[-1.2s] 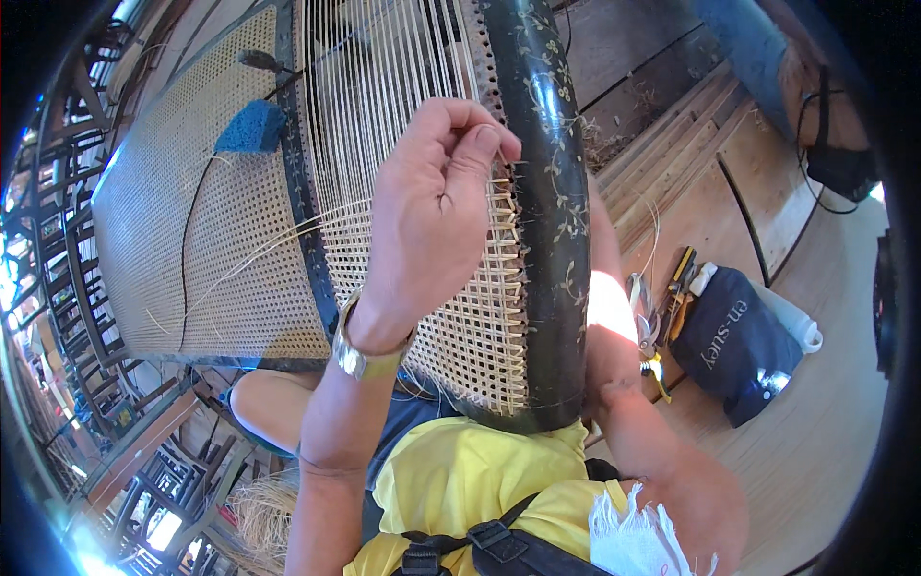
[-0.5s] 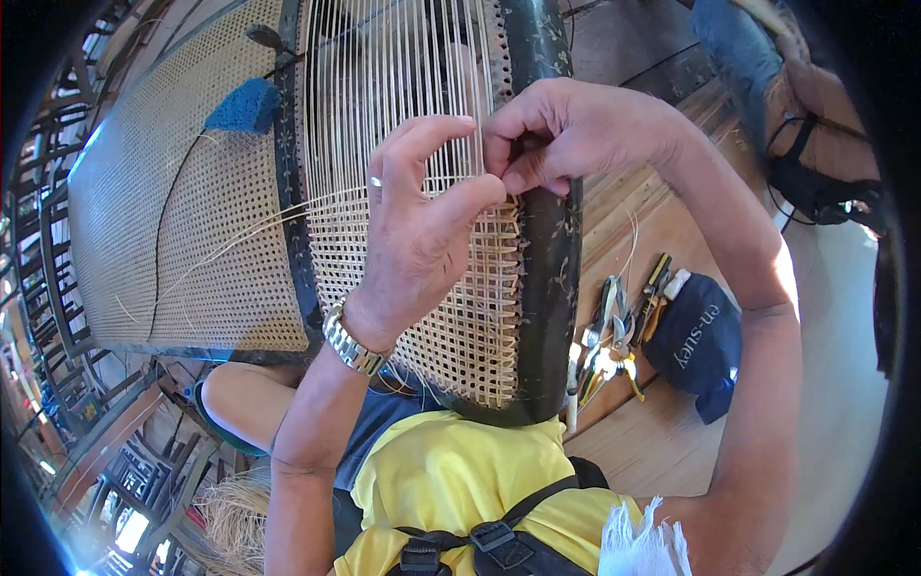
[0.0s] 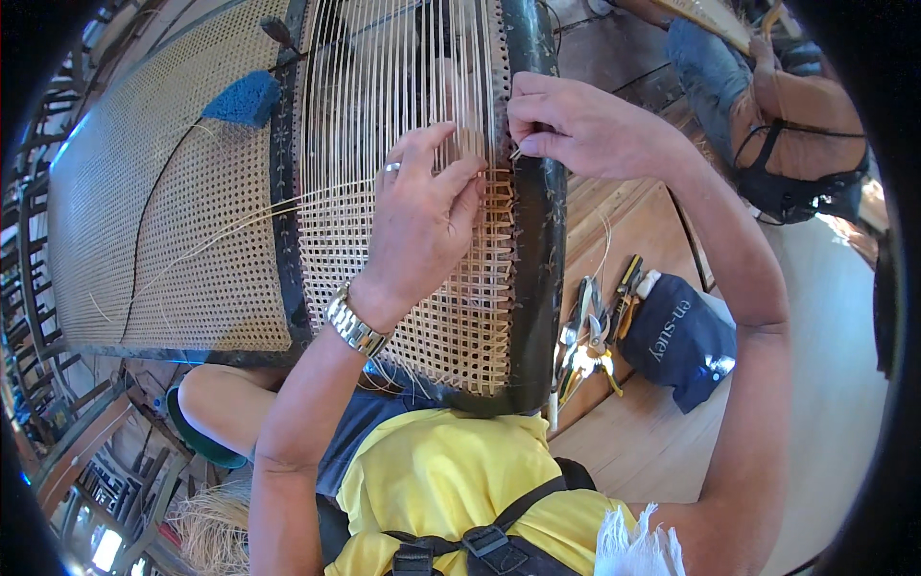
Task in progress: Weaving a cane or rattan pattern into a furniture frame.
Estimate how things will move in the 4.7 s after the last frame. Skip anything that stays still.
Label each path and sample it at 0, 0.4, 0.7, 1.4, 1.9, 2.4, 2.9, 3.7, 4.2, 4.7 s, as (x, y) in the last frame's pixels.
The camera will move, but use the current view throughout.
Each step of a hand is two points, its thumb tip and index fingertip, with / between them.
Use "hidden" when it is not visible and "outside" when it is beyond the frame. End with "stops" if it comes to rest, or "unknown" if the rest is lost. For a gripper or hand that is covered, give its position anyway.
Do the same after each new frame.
flat metal blade: (581, 305) (581, 305) (581, 305) hidden hidden hidden hidden (459, 347) (325, 375) (242, 328)
short cane strand end: (515, 153) (505, 159) (496, 165) (499, 137) (490, 113) (507, 140) (513, 156) (501, 148) (498, 148) (505, 159)
long loose cane strand: (606, 242) (606, 242) (606, 242) hidden hidden hidden hidden (552, 270) (512, 334) (524, 322)
left hand: (472, 190)/(474, 161) (494, 268)/(495, 243) (494, 317)/(494, 297) (612, 275)/(615, 261) (614, 282)/(612, 264) (626, 312)/(624, 303) (652, 398)/(685, 384) (509, 310)/(517, 310) (359, 351)/(371, 327) (247, 294)/(259, 296)
right hand: (528, 147)/(534, 136) (496, 150)/(492, 132) (505, 164)/(506, 158) (495, 131)/(499, 132) (501, 123)/(486, 120) (517, 134)/(511, 135) (522, 151)/(514, 147) (509, 145)/(509, 141) (503, 144)/(500, 140) (514, 156)/(508, 155)

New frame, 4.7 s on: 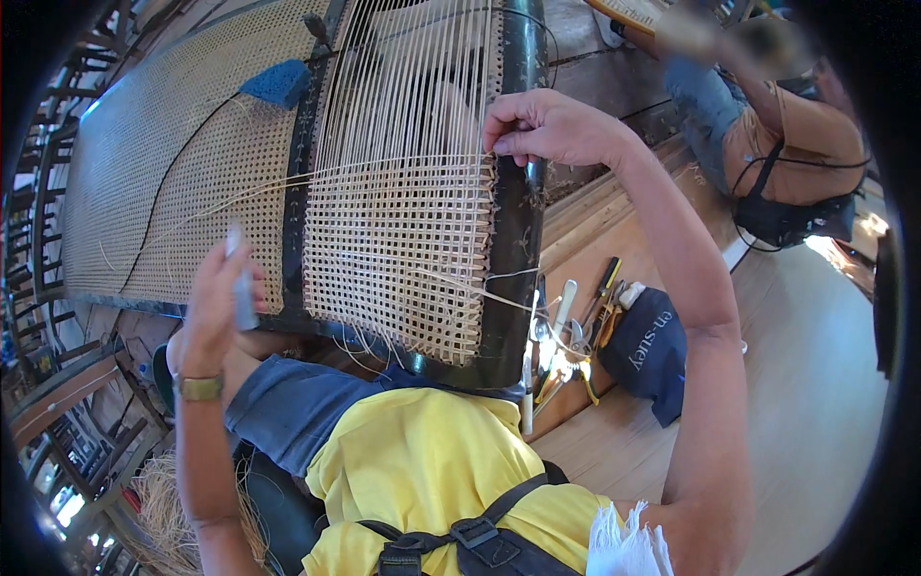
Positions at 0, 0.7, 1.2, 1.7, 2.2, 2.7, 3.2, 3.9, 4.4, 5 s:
flat metal blade: (240, 279) (459, 219) (469, 193) (454, 158) (473, 159) hidden hidden hidden hidden hidden
short cane strand end: (491, 151) (490, 148) (486, 152) (490, 151) (495, 145) (492, 143) (489, 166) (486, 158) (516, 158) hidden
left hand: (252, 245)/(261, 251) (472, 189)/(479, 210) (470, 194)/(463, 212) (439, 149)/(427, 150) (473, 155)/(449, 160) (494, 163)/(460, 171) (408, 241)/(388, 257) (459, 220)/(446, 225) (420, 220)/(413, 227) (464, 186)/(452, 192)
right hand: (499, 149)/(494, 149) (507, 138)/(496, 136) (505, 140)/(497, 143) (508, 143)/(506, 139) (505, 141)/(489, 138) (505, 140)/(469, 121) (501, 188)/(473, 157) (486, 165)/(488, 162) (533, 160)/(531, 160) (586, 263)/(589, 256)

